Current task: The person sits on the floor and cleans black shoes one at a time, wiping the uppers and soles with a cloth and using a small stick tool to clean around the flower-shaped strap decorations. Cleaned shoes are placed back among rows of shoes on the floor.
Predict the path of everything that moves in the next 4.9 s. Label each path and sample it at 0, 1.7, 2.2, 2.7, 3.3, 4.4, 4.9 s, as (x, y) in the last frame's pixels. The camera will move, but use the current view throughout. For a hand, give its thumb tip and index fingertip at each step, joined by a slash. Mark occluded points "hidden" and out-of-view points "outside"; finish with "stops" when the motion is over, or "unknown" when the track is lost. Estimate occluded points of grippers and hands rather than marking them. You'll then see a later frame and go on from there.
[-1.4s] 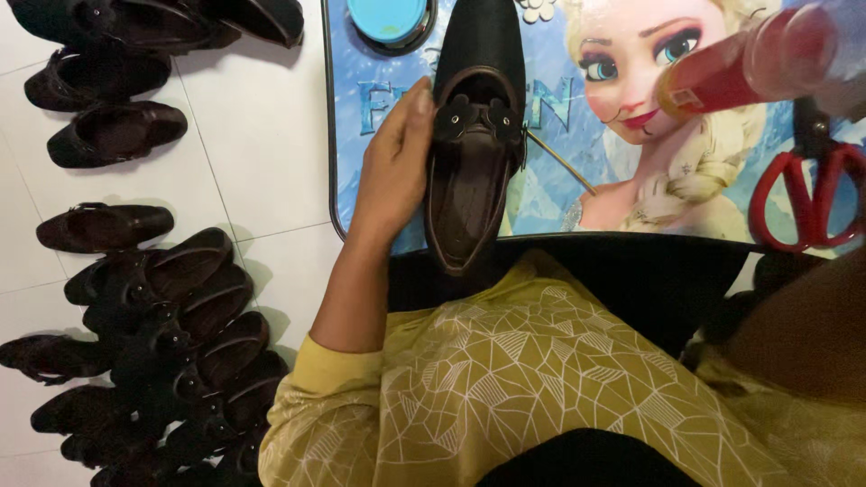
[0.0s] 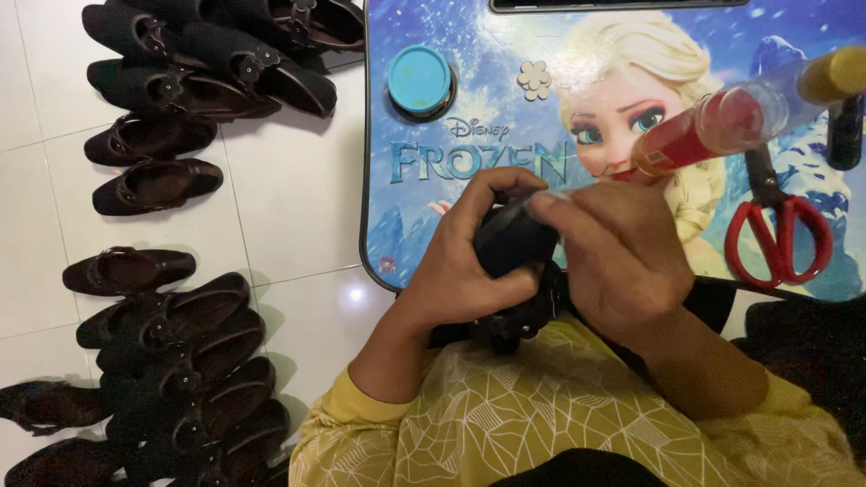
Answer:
black shoe with flower strap: (517, 264) (499, 230) (498, 228) (498, 225) (481, 234) (477, 242) (472, 249)
small white cloth: (552, 200) (547, 251) (506, 333) (489, 248) (494, 244) (459, 283) (511, 268)
left hand: (535, 272)/(534, 183) (478, 137)/(483, 117) unknown
right hand: (568, 214)/(547, 193) (532, 303)/(510, 297) (519, 352)/(496, 339) (506, 268)/(478, 249) (514, 271)/(495, 250) (493, 305)/(469, 288) (527, 342)/(519, 333)

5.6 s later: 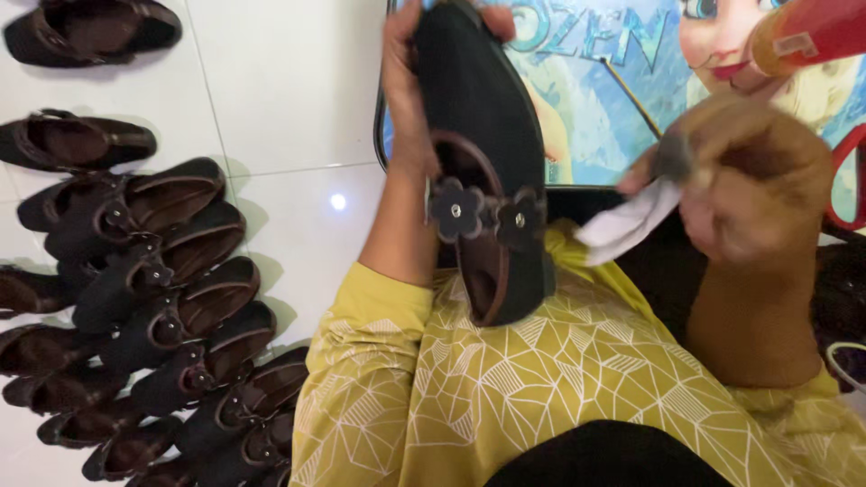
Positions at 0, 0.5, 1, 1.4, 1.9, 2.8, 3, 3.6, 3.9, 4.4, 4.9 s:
black shoe with flower strap: (482, 165) (517, 194) (502, 187) (508, 191) (504, 190) (502, 140) (501, 130) (472, 113) (454, 107) (402, 93) (446, 84)
small white cloth: (636, 210) (591, 87) (528, 252) (561, 242) (575, 257) (544, 288) (549, 282) (604, 212) (594, 213) (589, 212) hidden
left hand: (414, 12)/(469, 21) (489, 41)/(530, 47) (464, 45)/(486, 84) (477, 53)/(497, 84) (452, 67)/(528, 56) unknown
right hand: (673, 185)/(678, 183) (562, 98)/(568, 86) (565, 265)/(558, 253) (578, 263)/(580, 247) (583, 262)/(583, 248) (563, 308)/(549, 300) (563, 286)/(560, 276) (611, 212)/(625, 205) (590, 198)/(602, 192) (587, 201)/(599, 207) (568, 202)/(568, 198)

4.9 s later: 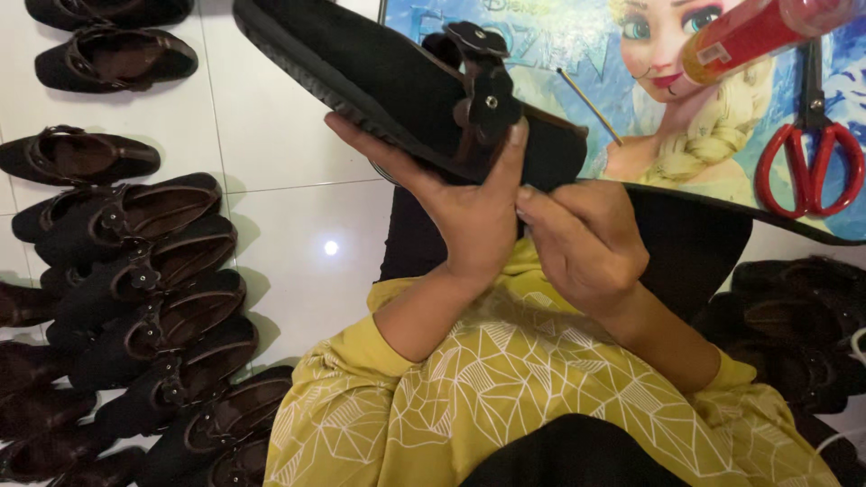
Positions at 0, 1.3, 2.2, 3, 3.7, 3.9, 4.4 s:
black shoe with flower strap: (419, 92) (375, 113) (267, 143) (294, 215) (240, 321) (240, 321) hidden
small white cloth: hidden (542, 194) (519, 115) (516, 114) (516, 115) (526, 119) (549, 153)
left hand: (512, 128)/(337, 132) (311, 103)/(361, 48) (233, 162)/(270, 138) (322, 259)/(295, 250) (327, 286)/(314, 330) (380, 234)/(343, 236) (191, 2)/outside
right hand: (536, 204)/(532, 194) (550, 170)/(549, 140) (528, 61)/(520, 51) (516, 86)/(504, 70) (516, 85)/(506, 70) (529, 85)/(518, 76) (563, 126)/(558, 119)

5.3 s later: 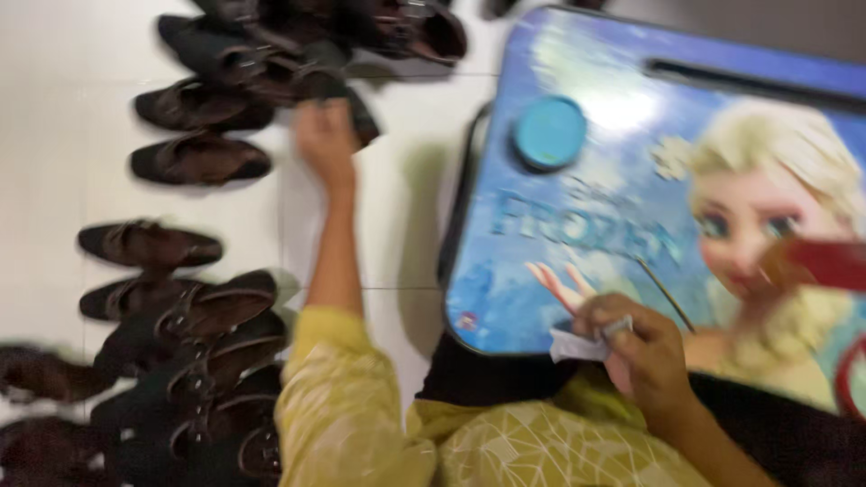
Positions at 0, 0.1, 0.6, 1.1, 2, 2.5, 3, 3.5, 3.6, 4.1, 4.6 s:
black shoe with flower strap: (329, 95) (320, 129) (560, 267) (585, 280) (592, 273) (584, 268) (599, 269) (595, 267) (593, 267) (597, 268) (598, 273)
small white cloth: (585, 341) (645, 364) outside outside hidden hidden (708, 317) (711, 306) (696, 319) (699, 295) (702, 327)
plastic bottle with red label and yellow cap: (819, 264) (819, 264) (819, 264) (819, 264) (853, 241) outside stops
left hand: (336, 89)/(323, 100) (322, 119)/(305, 112) (546, 405)/(537, 398) (556, 387)/(554, 365) (637, 318)/(591, 304) (583, 291)/(593, 282) (599, 296)/(606, 296) (593, 292)/(600, 295) (591, 292)/(600, 293) (602, 298)/(613, 295) (596, 278)/(609, 281)
right hand: (617, 336)/(595, 325) (681, 363)/(648, 348) outside outside outside outside (640, 303)/(650, 289) (649, 303)/(658, 291) (645, 306)/(652, 294) (628, 284)/(637, 269) (643, 322)/(648, 305)

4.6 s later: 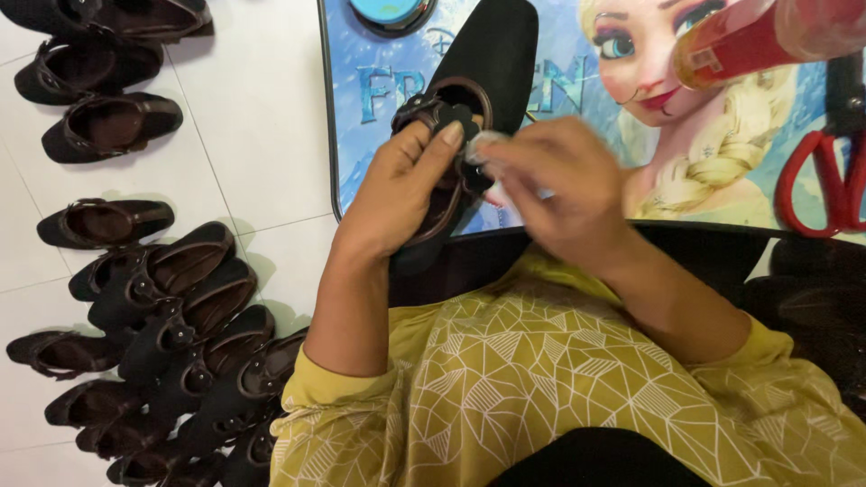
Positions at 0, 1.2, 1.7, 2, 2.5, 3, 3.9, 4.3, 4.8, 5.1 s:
small white cloth: (484, 146) (506, 132) (608, 91) (644, 102) stops
thin wooden stick tool: (552, 143) (552, 143) (552, 143) (539, 127) (535, 126) (508, 143) (517, 136) (507, 145) (511, 154) (513, 139)
left hand: (453, 133)/(478, 134) (474, 163)/(471, 122) (467, 157)/(466, 122) stops
right hand: (500, 166)/(490, 145) (519, 150)/(506, 135) (596, 90)/(604, 69) (561, 142)/(572, 124) (551, 140)/(550, 128) (526, 152)/(518, 141) (532, 151)/(534, 134) (521, 155)/(517, 143) (526, 152)/(516, 145) (521, 157)/(525, 142)

